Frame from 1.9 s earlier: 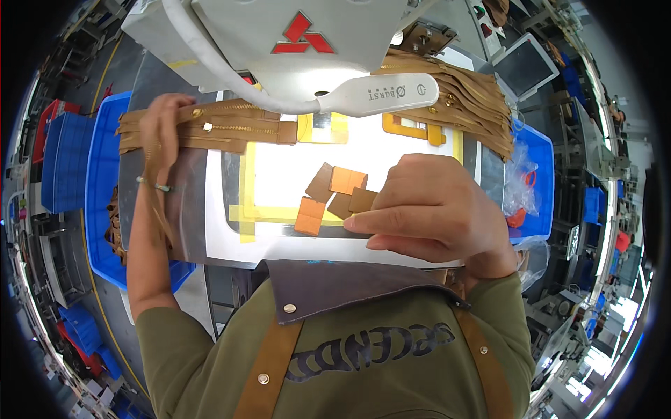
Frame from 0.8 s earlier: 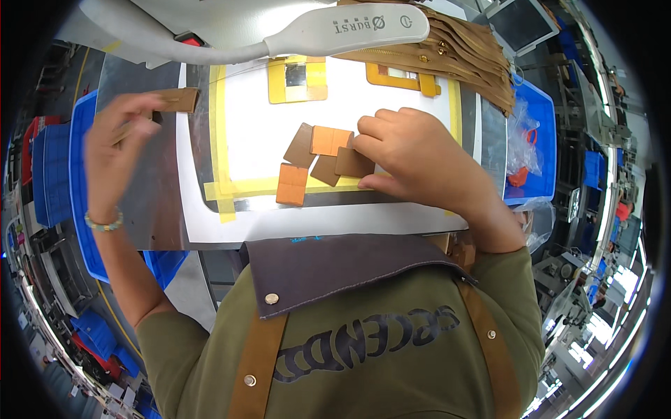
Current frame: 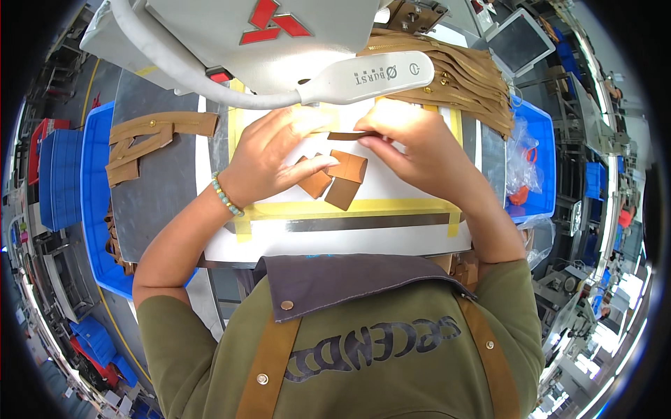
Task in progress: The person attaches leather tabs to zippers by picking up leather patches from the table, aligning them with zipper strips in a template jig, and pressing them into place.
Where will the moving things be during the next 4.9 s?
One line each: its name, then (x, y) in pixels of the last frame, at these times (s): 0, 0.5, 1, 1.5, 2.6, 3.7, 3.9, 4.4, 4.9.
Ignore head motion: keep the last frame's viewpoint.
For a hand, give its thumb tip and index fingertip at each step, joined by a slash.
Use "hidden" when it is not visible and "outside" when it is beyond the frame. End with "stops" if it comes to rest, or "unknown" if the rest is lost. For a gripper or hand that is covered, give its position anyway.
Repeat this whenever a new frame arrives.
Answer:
brown and orange leather patch: (347, 136) hidden hidden hidden (301, 115) (308, 111) stops
tan zipper strip: hidden hidden hidden hidden hidden (404, 60) (418, 77) (401, 94) (358, 107)
yellow hinged jig flap: (324, 115) (318, 118) hidden hidden hidden (336, 39) stops
left hand: (328, 162)/(326, 128) (285, 139)/(304, 126) (280, 124)/(290, 119) (292, 120)/(297, 117) (278, 124)/(290, 110) (280, 122)/(298, 106) (279, 120)/(297, 106) (281, 121)/(298, 108) (285, 125)/(303, 111)
right hand: (370, 142)/(362, 133) (345, 119)/(339, 111) (344, 113)/(339, 108) (342, 120)/(334, 112) (335, 128)/(311, 115) (396, 85)/(403, 82) (402, 82)/(410, 79) (378, 95)/(373, 85) (352, 99)/(343, 90)

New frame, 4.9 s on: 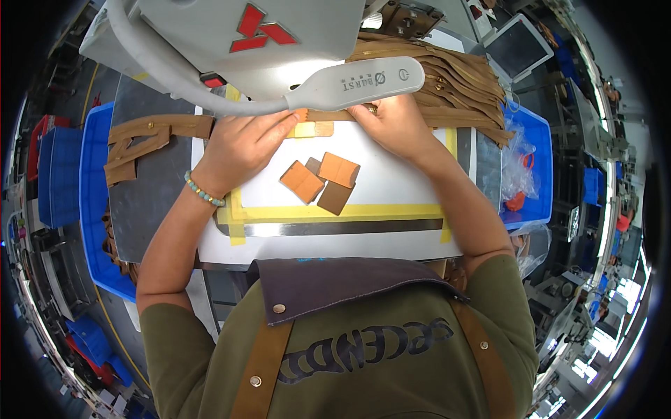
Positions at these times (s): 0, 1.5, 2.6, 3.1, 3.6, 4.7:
yellow hinged jig flap: (330, 44) (330, 44) (323, 125) stops
left hand: (279, 130)/(296, 116) (297, 142)/(304, 118) (296, 145)/(301, 119) (306, 143)/(309, 116) (282, 142)/(300, 123) (288, 145)/(305, 123)
right hand: (345, 104)/(336, 95) (365, 109)/(350, 104) (345, 134)/(329, 126) (340, 134)/(320, 123) (339, 135)/(323, 124) (354, 133)/(338, 123)

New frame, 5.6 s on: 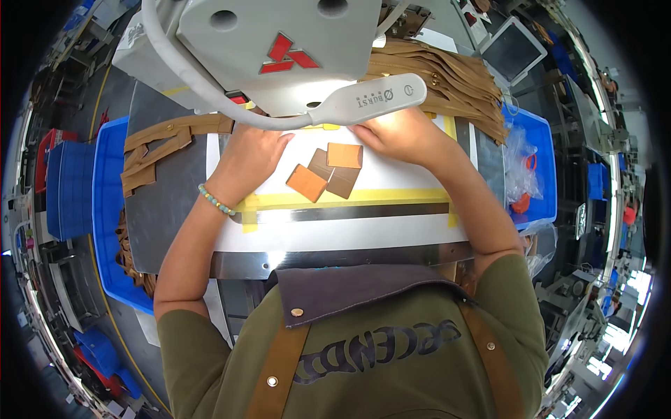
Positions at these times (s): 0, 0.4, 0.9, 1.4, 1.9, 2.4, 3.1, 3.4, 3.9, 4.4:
brown and orange leather patch: hidden hidden (312, 123) (309, 122) (288, 139) hidden hidden hidden hidden hidden
orange-backed leather patch: (344, 155) (344, 155) (344, 155) (344, 155) (344, 155) (344, 155) (335, 176) (347, 150) (321, 131) (311, 134)
tan zipper strip: hidden hidden (355, 121) (351, 120) (316, 206) (149, 151) stops
left hand: (288, 140)/(291, 119) (286, 133)/(282, 119) (288, 138)/(282, 130) (290, 139)/(284, 128) (295, 175)/(301, 160) (143, 98)/(147, 98) (74, 145)/(75, 152) (303, 152)/(282, 140) (303, 144)/(305, 134) (285, 143)/(301, 131)
right hand: (357, 126)/(339, 113) (372, 120)/(358, 107) (365, 124)/(359, 105) (355, 133)/(361, 121) (356, 243)/(352, 236) (364, 195)/(365, 177) (354, 181)/(349, 171) (363, 150)/(354, 139) (342, 136)/(347, 131) (336, 142)/(354, 142)

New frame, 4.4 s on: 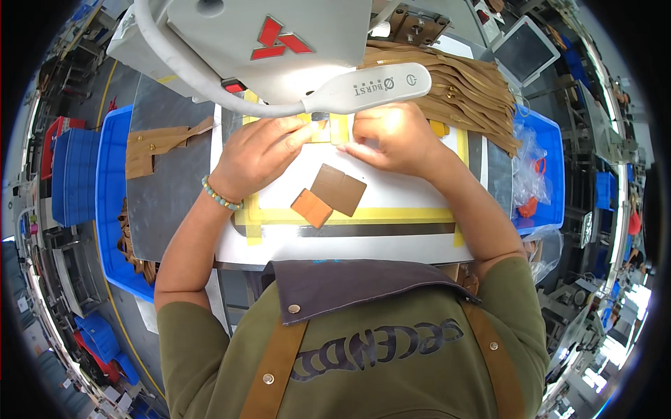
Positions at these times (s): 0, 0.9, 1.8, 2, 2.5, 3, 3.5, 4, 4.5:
orange-backed leather patch: (321, 132) (319, 124) (322, 125) (310, 125) (312, 123) (313, 120) stops
tan zipper strip: hidden hidden hidden hidden hidden (385, 101) (392, 105) (401, 100) (383, 108)
yellow hinged jig flap: (340, 128) hidden (350, 54) (350, 54) (350, 54) (350, 54) (350, 54) hidden hidden
left hand: (294, 139)/(311, 129) (296, 133)/(300, 132) (299, 132)/(307, 128) (282, 134)/(293, 124) (297, 137)/(311, 123) (289, 132)/(297, 122) stops
right hand: (346, 141)/(365, 141) (359, 112)/(344, 98) (344, 137)/(335, 130) (342, 137)/(333, 130) (337, 138)/(322, 130) (391, 107)/(393, 105) (414, 109)/(415, 111) (416, 104)/(419, 105) (388, 94)/(384, 99)

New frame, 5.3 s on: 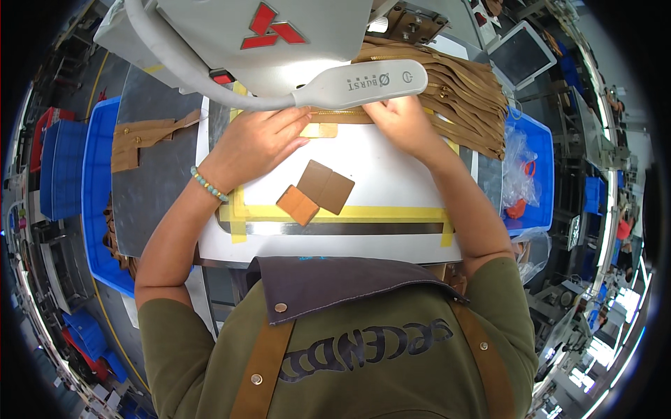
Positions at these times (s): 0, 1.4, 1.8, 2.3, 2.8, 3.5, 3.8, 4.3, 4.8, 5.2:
left hand: (301, 142)/(307, 121) (291, 144)/(293, 117) (303, 143)/(310, 120) (305, 143)/(310, 119) (291, 141)/(308, 122) (290, 139)/(307, 122) (291, 139)/(307, 123) (283, 137)/(299, 120) (280, 126)/(278, 111) (278, 124)/(275, 107)
right hand: (359, 98)/(350, 88) (350, 133)/(341, 128) (351, 133)/(343, 128) (342, 131)/(319, 120) (345, 129)/(323, 120) (355, 133)/(344, 123) (357, 136)/(347, 126) (353, 146)/(340, 126) (356, 139)/(346, 113) (369, 114)/(366, 99)

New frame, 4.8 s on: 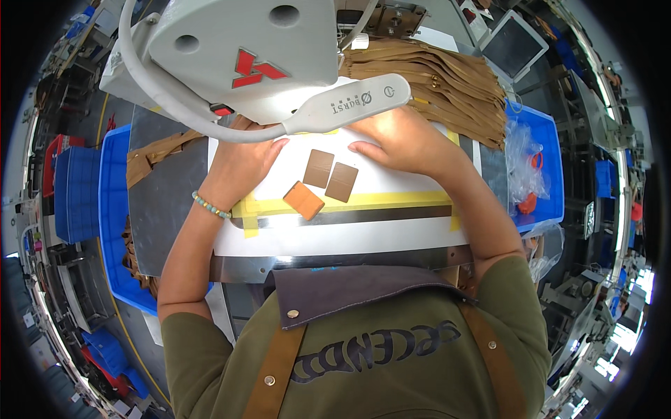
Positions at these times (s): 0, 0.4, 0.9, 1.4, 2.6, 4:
orange-backed leather patch: (304, 200) (304, 200) (304, 200) (304, 200) (289, 216) (305, 130)
tan zipper strip: hidden hidden (351, 121) (246, 181) (165, 153) (165, 153)
left hand: (283, 142)/(280, 128) (281, 141)/(277, 125) (301, 162)/(304, 148) (238, 146)/(225, 151) (91, 145)/(82, 147) (288, 147)/(302, 133)
right hand: (355, 149)/(343, 125) (366, 123)/(362, 109) (366, 141)/(350, 131) (364, 231)/(344, 223) (317, 220)/(305, 211) (344, 116)/(338, 108)

